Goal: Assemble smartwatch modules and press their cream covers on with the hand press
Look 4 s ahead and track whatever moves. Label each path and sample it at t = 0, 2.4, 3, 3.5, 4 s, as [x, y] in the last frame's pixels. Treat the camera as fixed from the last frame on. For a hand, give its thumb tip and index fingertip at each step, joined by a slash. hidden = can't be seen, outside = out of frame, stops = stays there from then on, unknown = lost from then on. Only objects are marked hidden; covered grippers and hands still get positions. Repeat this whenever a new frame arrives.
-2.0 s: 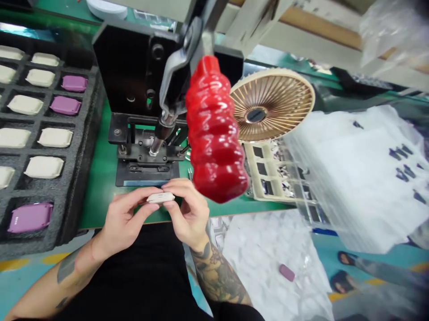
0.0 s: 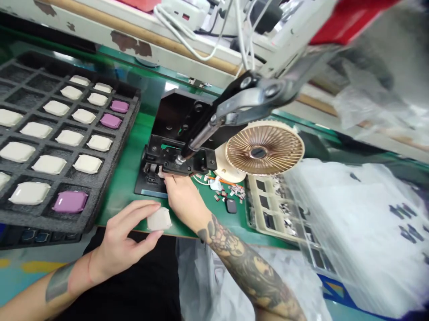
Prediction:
smartwatch module with yellow-edged battery: [159, 220] [161, 176] [45, 153] outside outside
cream watch cover: [159, 218] [161, 175] [44, 152] outside outside
left hand: [155, 226]/[159, 207] [143, 214]/[162, 208] [161, 221]/[167, 205] outside outside
right hand: [167, 183]/[158, 173] [287, 170]/[264, 139] [194, 196]/[197, 187] unknown

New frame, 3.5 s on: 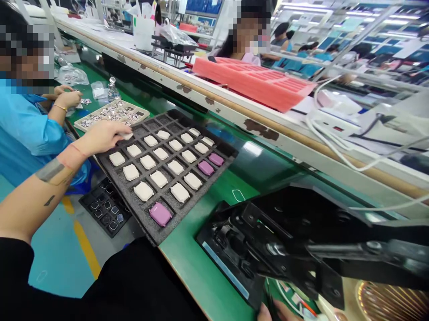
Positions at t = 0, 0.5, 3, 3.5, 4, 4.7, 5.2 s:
black foam tray of cream and purple watches: [164, 168] [164, 168] hidden hidden hidden [312, 177] [312, 177]
black tweezers: [269, 299] [269, 299] [269, 299] [269, 299] [269, 299] [265, 306] outside
smartwatch module with yellow-edged battery: hidden hidden hidden [150, 220] [150, 220] [149, 213] [203, 268]
left hand: [124, 137]/[133, 135] [93, 165]/[95, 170] unknown

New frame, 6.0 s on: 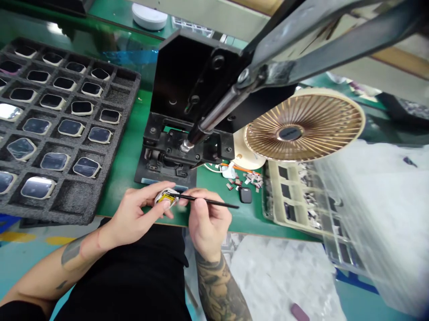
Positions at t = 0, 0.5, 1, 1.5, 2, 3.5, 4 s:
black tweezers: [203, 201] [214, 208] [204, 202] [261, 253] [402, 275] [200, 195] [200, 195]
smartwatch module with yellow-edged battery: [166, 198] [161, 186] [158, 186] [146, 180] [148, 185] [152, 192] [164, 187]
tiny watch component: hidden hidden hidden hidden hidden [312, 164] [258, 199]
left hand: [169, 203]/[175, 185] [160, 184]/[163, 171] [148, 179]/[162, 172] [156, 179]/[158, 171] [167, 197]/[166, 187] [168, 208]/[162, 192] [175, 204]/[180, 202]
right hand: [195, 201]/[191, 197] [217, 204]/[208, 198] [197, 200]/[192, 191] [262, 250]/[244, 254] [366, 235]/[376, 226] [314, 174]/[305, 167] [264, 204]/[264, 204]

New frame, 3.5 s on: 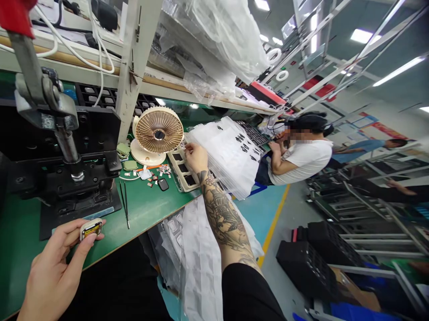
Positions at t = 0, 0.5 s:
tiny watch component: [186, 145] [152, 184]
left hand: [95, 235]/[87, 224] [99, 227]/[105, 222]
right hand: [189, 151]/[184, 148] [157, 185]/[155, 185]

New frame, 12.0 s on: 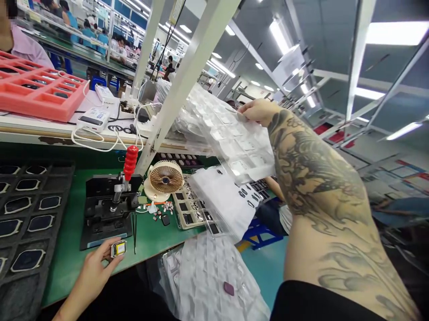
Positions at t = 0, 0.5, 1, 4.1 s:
smartwatch module with yellow-edged battery: [119, 249] [111, 256] [108, 256] [114, 225]
clear plastic tray of cream covers: [225, 134] [231, 140] [257, 133] outside
purple watch cover: [229, 288] [229, 288] [229, 288] [147, 215]
left hand: [122, 252]/[121, 240] [113, 258]/[109, 246] [110, 259]/[106, 247] [147, 230]/[154, 212]
right hand: [234, 112]/[235, 116] [244, 126]/[247, 128] [269, 130]/[271, 128] outside

